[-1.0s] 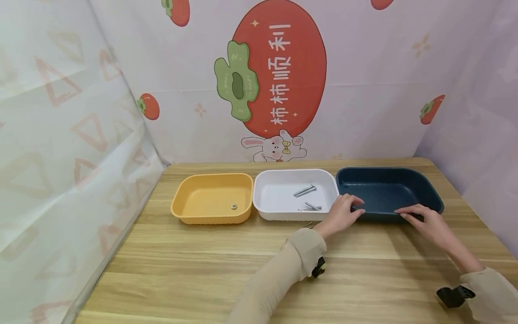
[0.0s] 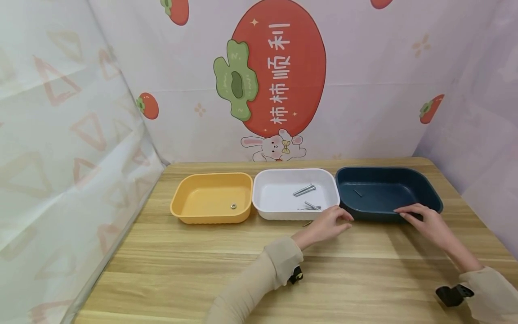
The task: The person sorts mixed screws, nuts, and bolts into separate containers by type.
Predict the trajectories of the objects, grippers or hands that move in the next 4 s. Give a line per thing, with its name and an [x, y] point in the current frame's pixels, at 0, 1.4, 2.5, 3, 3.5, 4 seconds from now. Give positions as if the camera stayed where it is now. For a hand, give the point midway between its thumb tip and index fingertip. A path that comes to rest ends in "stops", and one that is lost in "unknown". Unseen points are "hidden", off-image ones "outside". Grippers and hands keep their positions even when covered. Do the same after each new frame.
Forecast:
left hand: [353, 225] [321, 234] [318, 235] [317, 237] [318, 240] [319, 243]

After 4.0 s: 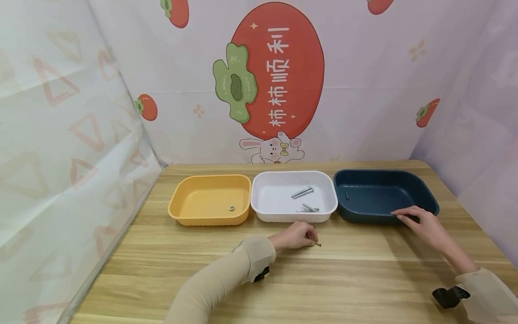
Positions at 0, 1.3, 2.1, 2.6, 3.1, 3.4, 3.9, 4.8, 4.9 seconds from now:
long dark screw: [316, 243] [327, 234] [337, 227] [348, 215] [354, 211] [354, 206] [358, 204] [361, 204] [371, 191]
left hand: [317, 245] [326, 238] [341, 228] [347, 220] [349, 211] [351, 209] stops

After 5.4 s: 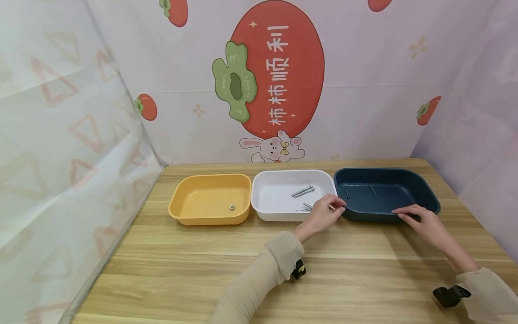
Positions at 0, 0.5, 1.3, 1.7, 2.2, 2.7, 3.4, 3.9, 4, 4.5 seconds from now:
left hand: [346, 208] [338, 210] [327, 217] [322, 222] [316, 228] [316, 232] stops

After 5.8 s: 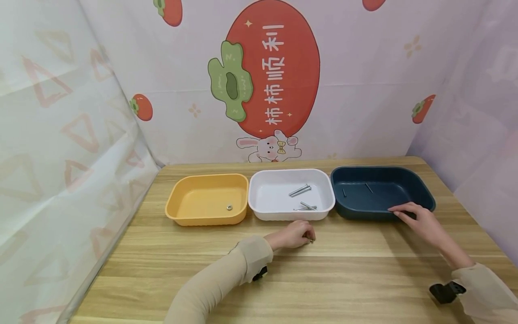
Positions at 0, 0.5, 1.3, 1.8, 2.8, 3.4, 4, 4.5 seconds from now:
short dark screw: [310, 239] [313, 240] [324, 236] [333, 230] [346, 213] [351, 206] [353, 201] [354, 198]
left hand: [313, 242] [316, 244] [328, 239] [336, 233] [348, 215] [353, 207] [356, 204] [357, 201]

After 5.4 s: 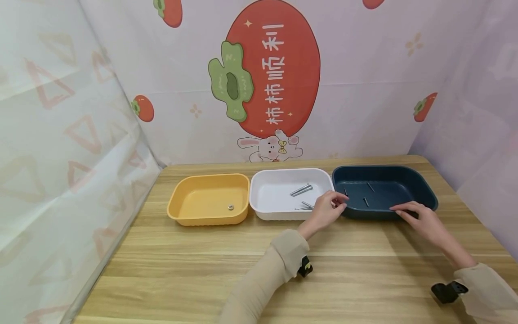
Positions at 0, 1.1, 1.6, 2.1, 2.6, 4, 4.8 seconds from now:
left hand: [349, 203] [331, 212] [319, 217] [312, 222] [307, 227] [311, 233] [311, 242]

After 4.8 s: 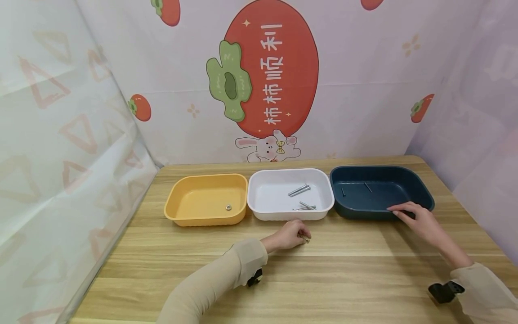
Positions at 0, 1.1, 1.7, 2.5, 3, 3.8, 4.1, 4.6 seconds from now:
short metal screw: [306, 238] [317, 235] [326, 230] [339, 214] [346, 209] [351, 204] [353, 201] [354, 200]
left hand: [309, 242] [318, 237] [328, 233] [341, 216] [349, 211] [355, 204] stops

